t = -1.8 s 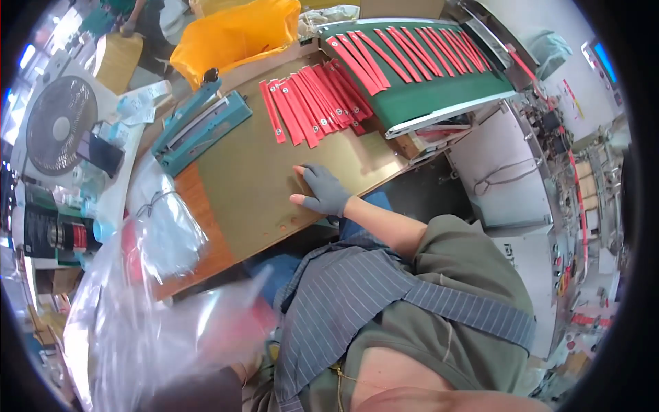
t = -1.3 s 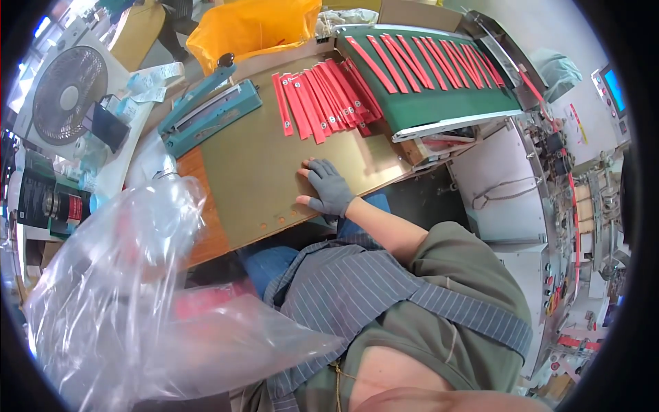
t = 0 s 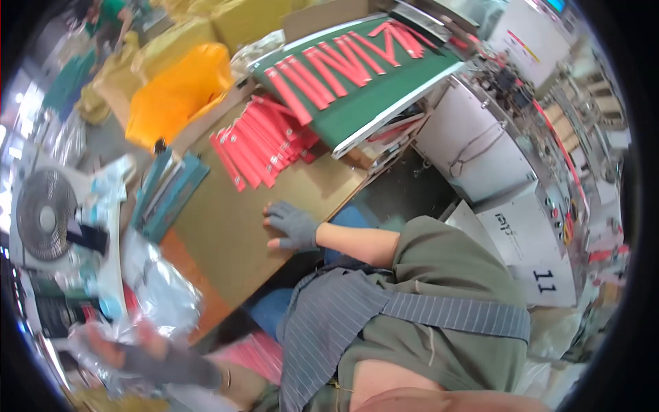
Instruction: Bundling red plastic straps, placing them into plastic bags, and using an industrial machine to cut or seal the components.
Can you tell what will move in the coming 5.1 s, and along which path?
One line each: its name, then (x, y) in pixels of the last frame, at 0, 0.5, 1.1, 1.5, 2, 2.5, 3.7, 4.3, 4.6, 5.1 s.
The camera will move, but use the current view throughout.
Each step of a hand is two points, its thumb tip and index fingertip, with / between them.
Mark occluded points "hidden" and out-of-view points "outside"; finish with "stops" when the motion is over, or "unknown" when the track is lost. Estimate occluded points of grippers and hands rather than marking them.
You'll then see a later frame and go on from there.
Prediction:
clear plastic bag: (108, 355) (209, 198) (214, 186) (213, 186) (219, 169) (210, 167) (210, 203) (207, 242) (284, 245) (208, 212)
bundle of red chopstick packets: (262, 142) (262, 142) (262, 142) (262, 142) (259, 131) (248, 160) (252, 236) (288, 278) (290, 262) (208, 206)
left hand: (128, 329)/(87, 322) (231, 195)/(211, 194) (233, 190)/(221, 189) (234, 191)/(221, 189) (242, 157)/(231, 157) (243, 148)/(233, 156) (251, 234)/(234, 211) (221, 234)/(217, 212) (268, 284)/(268, 283) (176, 214)/(176, 213)
right hand: (273, 244)/(268, 222) (336, 63)/(336, 59) (338, 71)/(346, 68) (399, 46)/(417, 48) (269, 132)/(271, 107) (234, 151)/(257, 151) (216, 230)/(207, 193) (235, 235)/(225, 234) (295, 259)/(280, 253) (222, 164)/(220, 159)

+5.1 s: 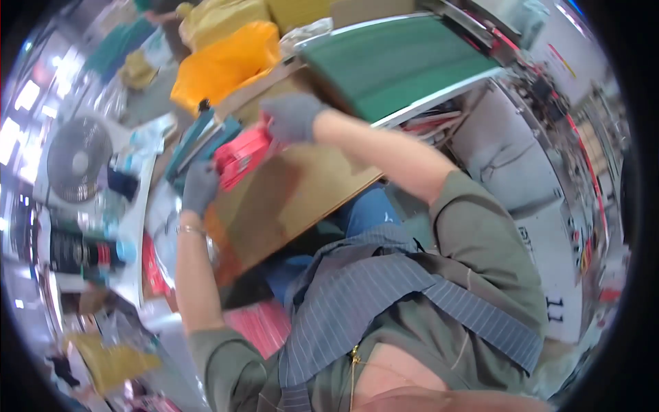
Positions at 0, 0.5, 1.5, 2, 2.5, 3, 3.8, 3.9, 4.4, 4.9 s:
clear plastic bag: (243, 152) (238, 157) (226, 181) (229, 188) (216, 206) stops
bundle of red chopstick packets: (243, 156) (244, 160) (230, 186) (229, 189) (216, 206) stops
teal heat sealer lever: (188, 141) (188, 141) (175, 149) (194, 152) (196, 137) stops
long chain of uncut red packets: hidden hidden (427, 3) (427, 3) (427, 3) (427, 3) (427, 3) (427, 3) (427, 3) (398, 13)
left hand: (211, 169)/(212, 169) (204, 146)/(209, 141) (212, 175)/(214, 171) (206, 189)/(217, 186) (203, 213)/(185, 209) (273, 168)/(264, 161) (282, 189)/(274, 183) (277, 191)/(269, 185) (302, 170)/(293, 162) (296, 186)/(283, 185)
right hand: (261, 125)/(260, 121) (266, 100)/(267, 97) (176, 120)/(181, 111) (215, 129)/(215, 126) (304, 72)/(311, 51) (565, 202)/(571, 217) (467, 188)/(476, 178) (417, 164)/(432, 142) (386, 61)/(389, 55) (375, 38)/(374, 38)

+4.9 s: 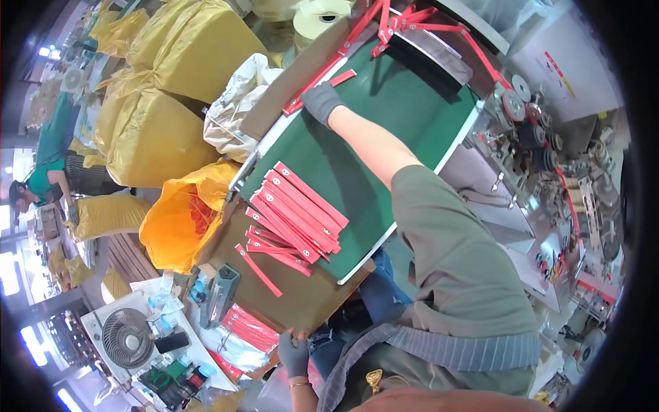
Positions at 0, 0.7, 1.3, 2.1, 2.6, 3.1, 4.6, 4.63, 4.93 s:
long chain of uncut red packets: (335, 60) (393, 123) (439, 129) (529, 87) hidden hidden (585, 190) (586, 190) (573, 314)
short length of red wrappers: hidden hidden hidden hidden hidden hidden (337, 341) (338, 337) (355, 302)
left hand: (301, 333)/(292, 330) (294, 192)/(322, 196) (330, 349)/(343, 342) (264, 229)/(263, 199) (266, 265)/(265, 218) (132, 383)/(120, 315) (356, 256)/(358, 252) (341, 254)/(349, 248) (336, 246)/(353, 220)
right hand: (312, 98)/(310, 95) (354, 252)/(346, 241) (341, 160)/(335, 182) (398, 114)/(373, 110) (359, 194)/(349, 184) (400, 206)/(390, 200) (403, 228)/(392, 225) (406, 222)/(393, 221) (350, 286)/(341, 252)

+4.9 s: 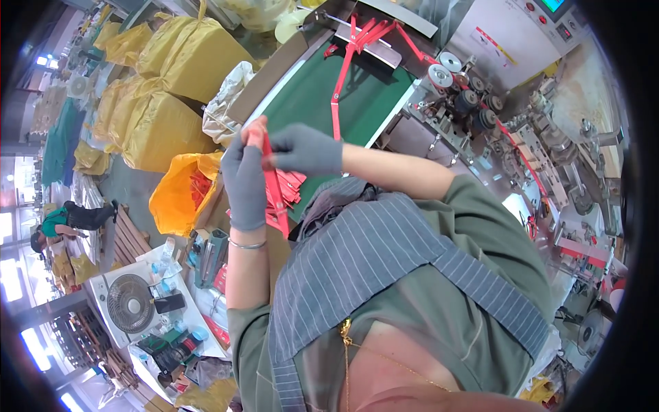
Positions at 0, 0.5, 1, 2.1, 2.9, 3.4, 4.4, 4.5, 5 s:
short length of red wrappers: (272, 180) (271, 138) (278, 167) (211, 211) (251, 145) (257, 154) (295, 126) (290, 135) (191, 212)
bare wooden chopsticks: hidden hidden (267, 98) (273, 180) (312, 38) (290, 63) (304, 56) (298, 51) (249, 92)
left hand: (249, 133)/(263, 129) (262, 167)/(273, 176) (273, 185)/(285, 195) (130, 216)/(146, 212) (229, 183)/(238, 180) (239, 194)/(248, 191) (294, 152)/(311, 161) (283, 163)/(298, 169) (203, 214)/(213, 212)
right hand: (266, 167)/(269, 159) (269, 101)/(276, 107) (278, 147)/(277, 155) (269, 204)/(269, 199) (290, 51)/(292, 61) (258, 84)/(267, 93) (294, 68)/(288, 78) (297, 37)/(290, 47) (260, 46)/(254, 53)

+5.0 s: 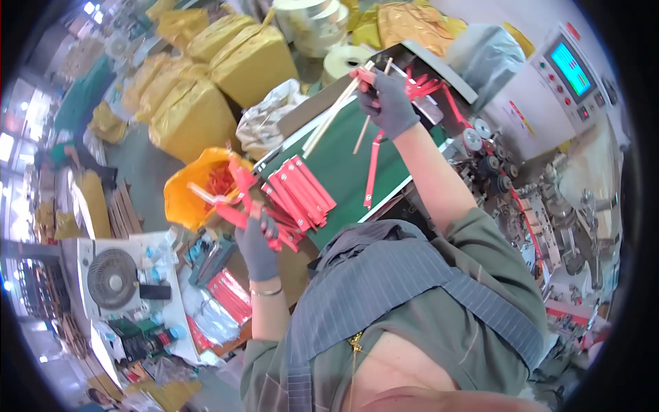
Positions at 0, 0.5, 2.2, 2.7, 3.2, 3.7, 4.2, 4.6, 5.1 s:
long chain of uncut red packets: (377, 144) (377, 144) (438, 156) (408, 135) (387, 143) (370, 136) stops
short length of red wrappers: (239, 201) (217, 186) hidden hidden hidden hidden hidden hidden hidden
bare wooden chopsticks: (338, 108) (376, 152) hidden hidden hidden hidden hidden hidden hidden
red and yellow scissors: hidden hidden hidden (575, 291) (510, 289) (486, 296) (480, 277) (489, 282) (487, 269)
left hand: (251, 206)/(261, 207) (210, 179)/(220, 176) (536, 183)/(523, 207) (454, 186)/(448, 200) (425, 233)/(416, 238) (383, 240)/(374, 244) (302, 237)/(294, 240) (312, 247)/(303, 249) (350, 238)/(345, 242)
right hand: (362, 72)/(354, 75) (383, 103)/(377, 110) unknown

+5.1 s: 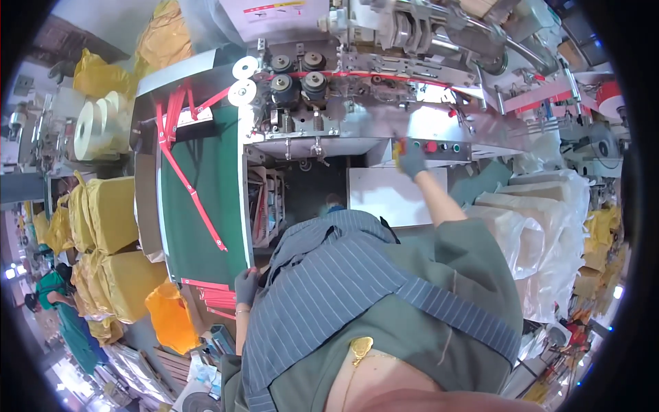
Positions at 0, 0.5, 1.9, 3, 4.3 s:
long chain of uncut red packets: (189, 188) (189, 188) (189, 188) (189, 188) (168, 214)
red and yellow scissors: (397, 150) (283, 139) (276, 134) (284, 158) (250, 233)
left hand: (253, 271)/(258, 274) (259, 307)/(262, 311) (238, 287)/(244, 292) (222, 256)/(229, 262) (159, 208)/(164, 201)
right hand: (386, 152)/(393, 146) (270, 123)/(278, 143) (270, 110)/(269, 137) (270, 142)/(272, 170) (237, 252)/(245, 239)

